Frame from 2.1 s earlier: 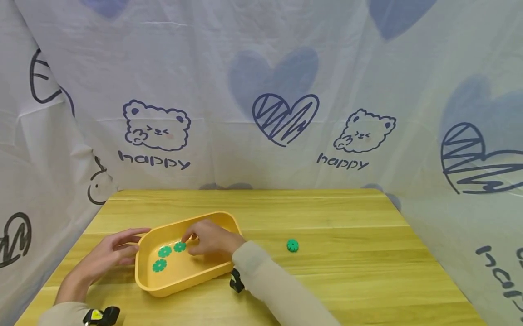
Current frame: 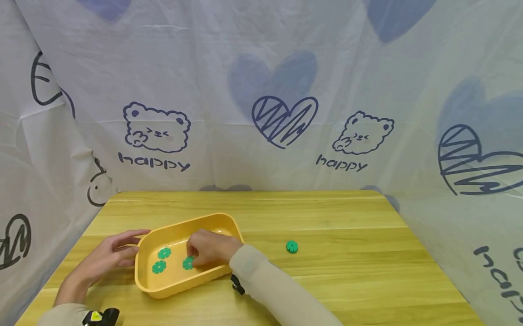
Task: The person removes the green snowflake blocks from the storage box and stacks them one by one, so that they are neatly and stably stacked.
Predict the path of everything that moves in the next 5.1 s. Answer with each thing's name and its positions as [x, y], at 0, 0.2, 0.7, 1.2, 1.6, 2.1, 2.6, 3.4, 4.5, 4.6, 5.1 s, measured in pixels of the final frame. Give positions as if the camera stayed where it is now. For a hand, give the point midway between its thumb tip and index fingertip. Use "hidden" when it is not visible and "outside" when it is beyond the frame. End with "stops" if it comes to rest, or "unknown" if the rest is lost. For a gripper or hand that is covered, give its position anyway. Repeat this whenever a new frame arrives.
green snowflake block: [188, 264] [189, 263] [193, 262] [199, 256] [208, 247] [228, 240] [258, 233] [291, 239] [293, 243] stops
right hand: [193, 256] [193, 258] [196, 257] [201, 252] [209, 243] [228, 237] [256, 231] [287, 236] [289, 238] stops

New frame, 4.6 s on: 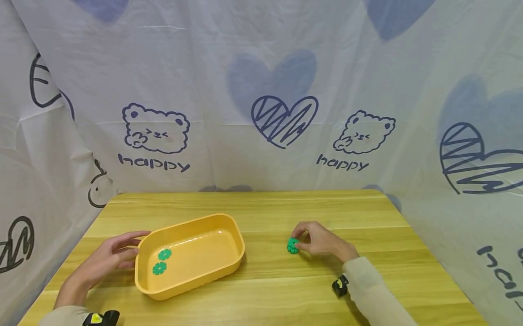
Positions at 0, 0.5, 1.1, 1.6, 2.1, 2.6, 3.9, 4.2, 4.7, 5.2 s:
right hand: [290, 239] [289, 241] [289, 241] [289, 239] [267, 230] [225, 230] [166, 266] [167, 266] [164, 272] [167, 272]

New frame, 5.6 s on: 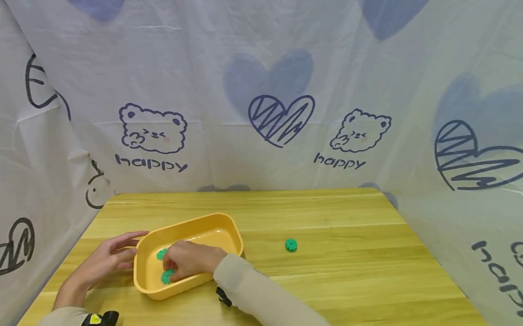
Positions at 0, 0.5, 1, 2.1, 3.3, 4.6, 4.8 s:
green snowflake block: [168, 276] [179, 270] [202, 253] [270, 236] [290, 238] [290, 243] [291, 243]
right hand: [171, 272] [181, 264] [205, 248] [267, 233] [287, 236] stops

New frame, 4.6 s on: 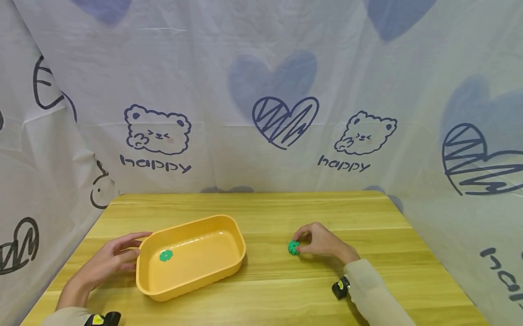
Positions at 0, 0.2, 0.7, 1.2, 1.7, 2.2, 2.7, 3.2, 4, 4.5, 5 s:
green snowflake block: [166, 255] [166, 255] [166, 255] [166, 255] [166, 255] [166, 255] [166, 256] [166, 257] [172, 267] [176, 270] [183, 267]
right hand: [291, 243] [290, 243] [288, 239] [258, 229] [212, 238] [183, 249] [170, 258] [169, 257] [174, 263] [180, 265] [186, 262]

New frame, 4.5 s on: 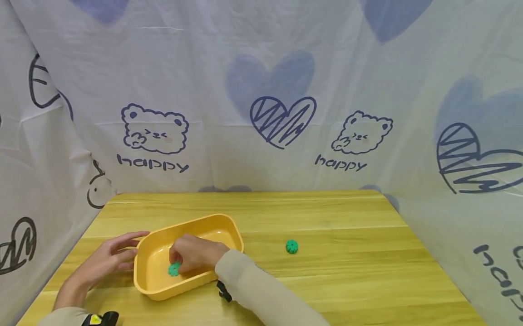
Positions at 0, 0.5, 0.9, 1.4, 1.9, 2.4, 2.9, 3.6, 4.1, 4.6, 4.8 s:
green snowflake block: [174, 270] [180, 267] [189, 259] [208, 250] [230, 241] [255, 236] [276, 233] [291, 238] stops
right hand: [178, 264] [184, 262] [194, 254] [212, 246] [231, 238] [255, 233] [274, 231] [289, 237] stops

